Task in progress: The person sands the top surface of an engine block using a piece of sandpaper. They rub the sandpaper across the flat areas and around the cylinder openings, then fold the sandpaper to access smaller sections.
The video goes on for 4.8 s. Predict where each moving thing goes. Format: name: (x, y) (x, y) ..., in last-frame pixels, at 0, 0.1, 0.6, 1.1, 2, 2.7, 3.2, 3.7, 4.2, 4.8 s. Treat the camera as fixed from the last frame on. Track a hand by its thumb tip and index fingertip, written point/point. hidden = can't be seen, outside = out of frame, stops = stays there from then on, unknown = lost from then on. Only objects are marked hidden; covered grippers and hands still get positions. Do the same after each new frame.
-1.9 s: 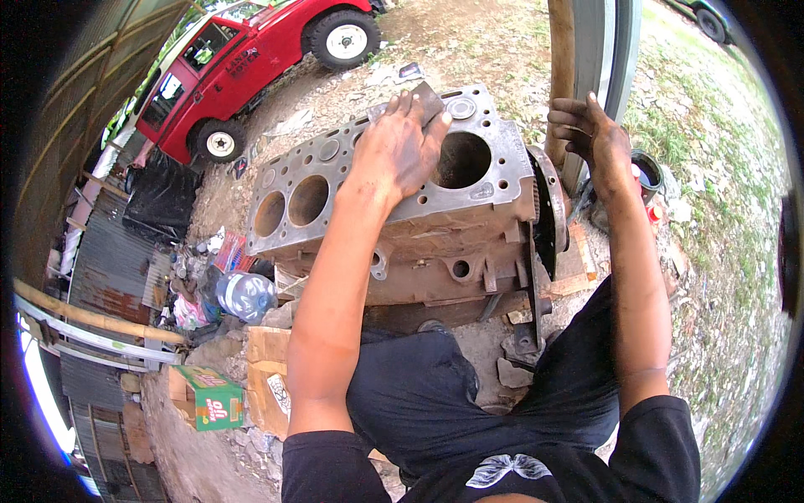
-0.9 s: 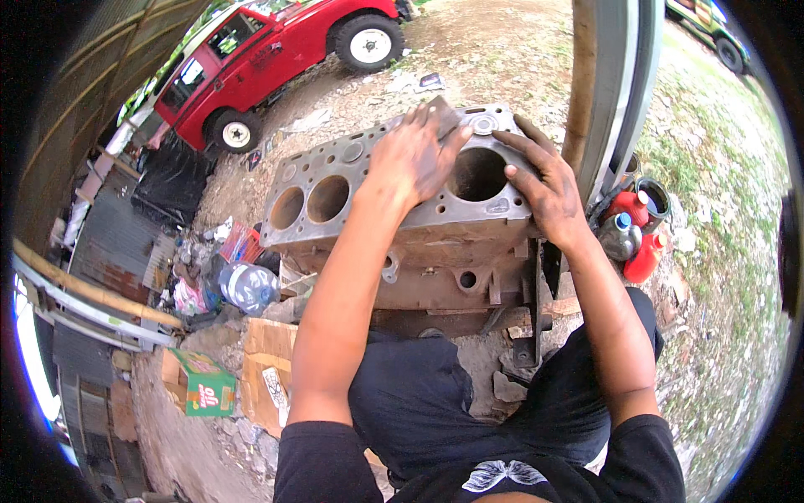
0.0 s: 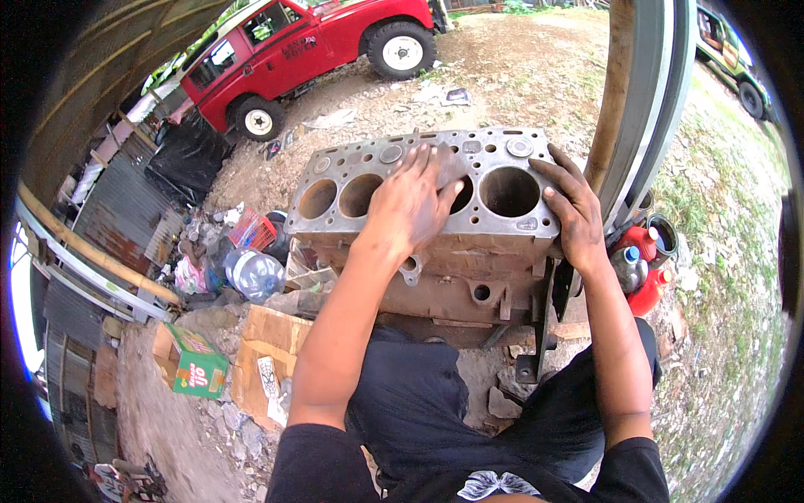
reddish-brown sandpaper: (447, 165) (439, 164) (387, 142) (412, 144) (494, 138) (497, 147) (509, 125) (520, 127) (523, 132) (508, 145)
left hand: (457, 177)/(443, 153) (442, 185)/(432, 157) (394, 155)/(394, 146) (421, 131)/(422, 119) (481, 132)/(469, 108) (479, 143)/(474, 99) (499, 139)/(488, 96) (502, 143)/(493, 101) (505, 135)/(493, 102) (483, 141)/(482, 115)
right hand: (549, 191)/(538, 161) (548, 191)/(537, 161) (550, 190)/(540, 161) (549, 187)/(545, 159) (507, 155)/(510, 124) (508, 164)/(510, 140) (513, 165)/(521, 139) (515, 170)/(520, 143) (522, 167)/(528, 139) (517, 170)/(521, 157)

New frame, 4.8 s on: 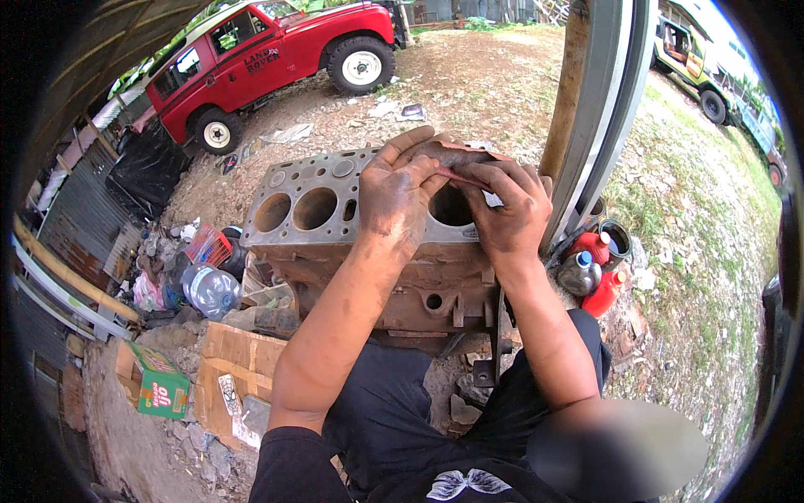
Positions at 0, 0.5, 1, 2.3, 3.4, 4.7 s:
reddish-brown sandpaper: (455, 158) (456, 160) (448, 157) (462, 163) (482, 168) (450, 134)
left hand: (431, 156)/(431, 131) (439, 153)/(434, 135) (427, 145)/(409, 134) (439, 148)/(434, 147) (449, 183)/(447, 181) (402, 192)/(401, 184)
right hand: (464, 182)/(467, 169) (464, 181)/(469, 170) (457, 188)/(465, 171) (473, 172)/(481, 155) (477, 175)/(478, 166) (447, 138)/(441, 109)

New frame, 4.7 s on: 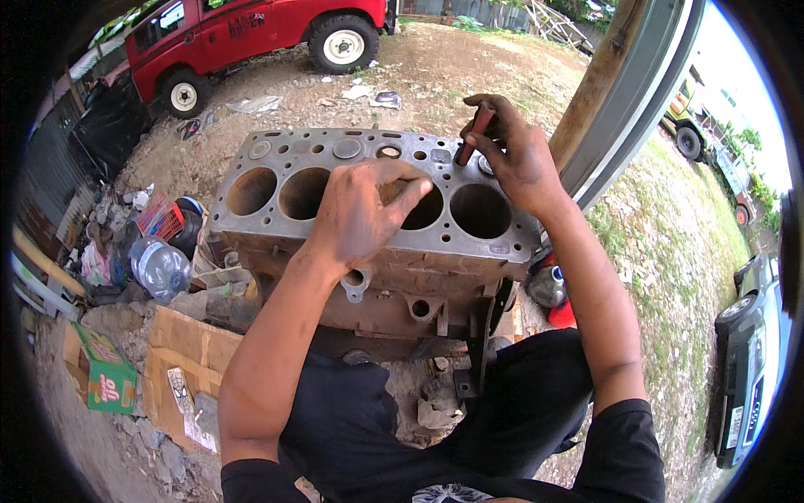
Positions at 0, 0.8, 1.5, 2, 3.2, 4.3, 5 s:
left hand: (420, 190)/(415, 180) (459, 159)/(450, 137) (446, 156)/(442, 146) (446, 157)/(444, 145) (451, 152)/(445, 122) (445, 159)/(441, 124) (446, 161)/(443, 126)
right hand: (472, 138)/(470, 105) (470, 146)/(463, 111) (460, 147)/(466, 130) (471, 141)/(477, 134) (467, 145)/(452, 123) (469, 136)/(466, 118) (467, 122)/(479, 115)

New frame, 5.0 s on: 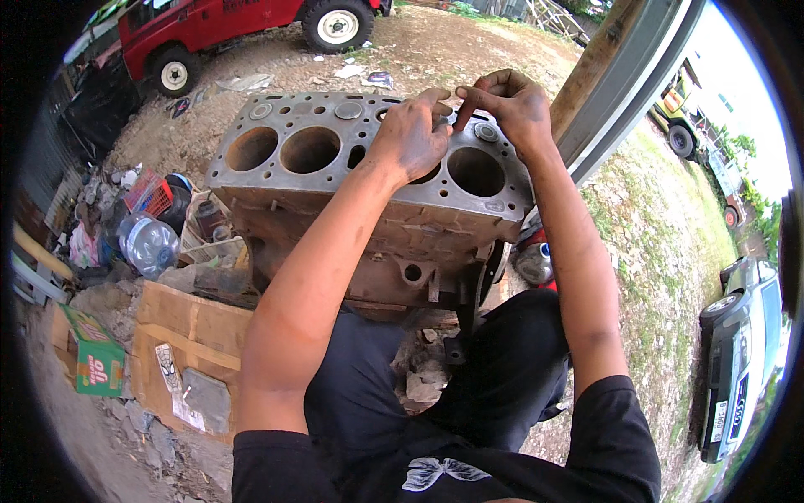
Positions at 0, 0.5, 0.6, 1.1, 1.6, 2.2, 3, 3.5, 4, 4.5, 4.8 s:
left hand: (443, 127)/(441, 95) (435, 128)/(448, 96) (438, 130)/(446, 98) (438, 131)/(444, 97) (439, 131)/(436, 93) (436, 125)/(436, 89) (433, 124)/(436, 92) (431, 125)/(435, 93) (432, 123)/(436, 91) (420, 126)/(432, 85) (419, 124)/(423, 78)
right hand: (465, 92)/(476, 88) (472, 97)/(475, 83) (473, 91)/(483, 85) (460, 102)/(473, 93) (452, 114)/(460, 105) (460, 117)/(458, 105) (464, 117)/(462, 112) (467, 106)/(459, 92) (466, 115)/(457, 104) (461, 111)/(456, 104) (452, 106)/(453, 102)

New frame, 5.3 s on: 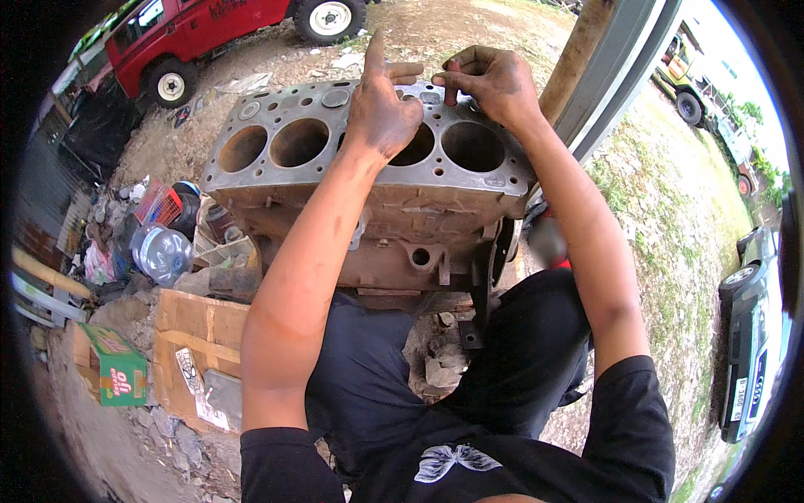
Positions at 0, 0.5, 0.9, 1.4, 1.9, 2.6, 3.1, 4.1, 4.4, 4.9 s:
left hand: (413, 100)/(378, 34) (444, 99)/(438, 71) (445, 69)/(445, 59) (458, 82)/(442, 67) (433, 78)/(431, 64) (415, 67)/(416, 59) (409, 71)/(408, 60) (408, 99)/(404, 87) stops
right hand: (440, 77)/(451, 77) (456, 78)/(446, 64) (470, 71)/(462, 50) (465, 78)/(455, 55) (459, 80)/(456, 63) (456, 83)/(450, 70) (462, 78)/(451, 64) (460, 85)/(451, 79) (460, 85)/(456, 82) (468, 78)/(462, 71)

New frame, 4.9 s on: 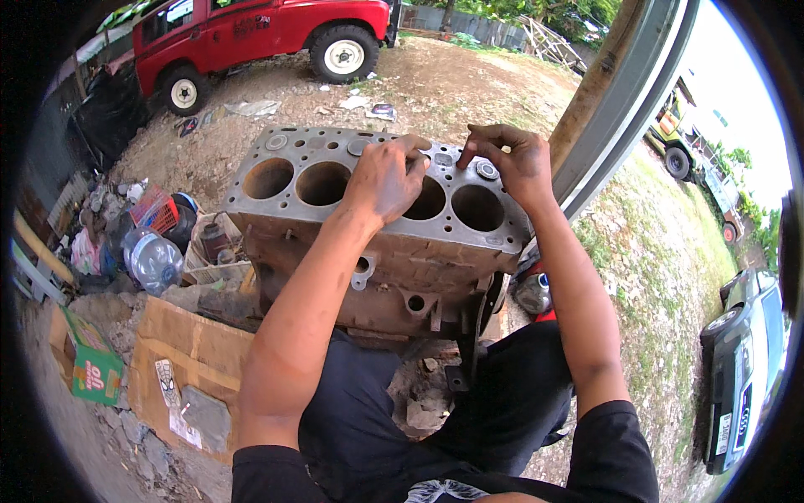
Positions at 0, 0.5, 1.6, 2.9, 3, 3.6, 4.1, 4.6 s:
left hand: (424, 162)/(423, 147) (408, 161)/(423, 144) (394, 162)/(399, 128) (409, 164)/(401, 128) (411, 163)/(401, 126) (411, 166)/(399, 128) (413, 167)/(402, 130) (432, 192)/(428, 169)
right hand: (476, 143)/(471, 136) (469, 144)/(468, 138) (461, 157)/(461, 150) (470, 147)/(469, 144) (465, 156)/(465, 151) (468, 151)/(465, 145) (471, 147)/(468, 144) (475, 142)/(475, 136)

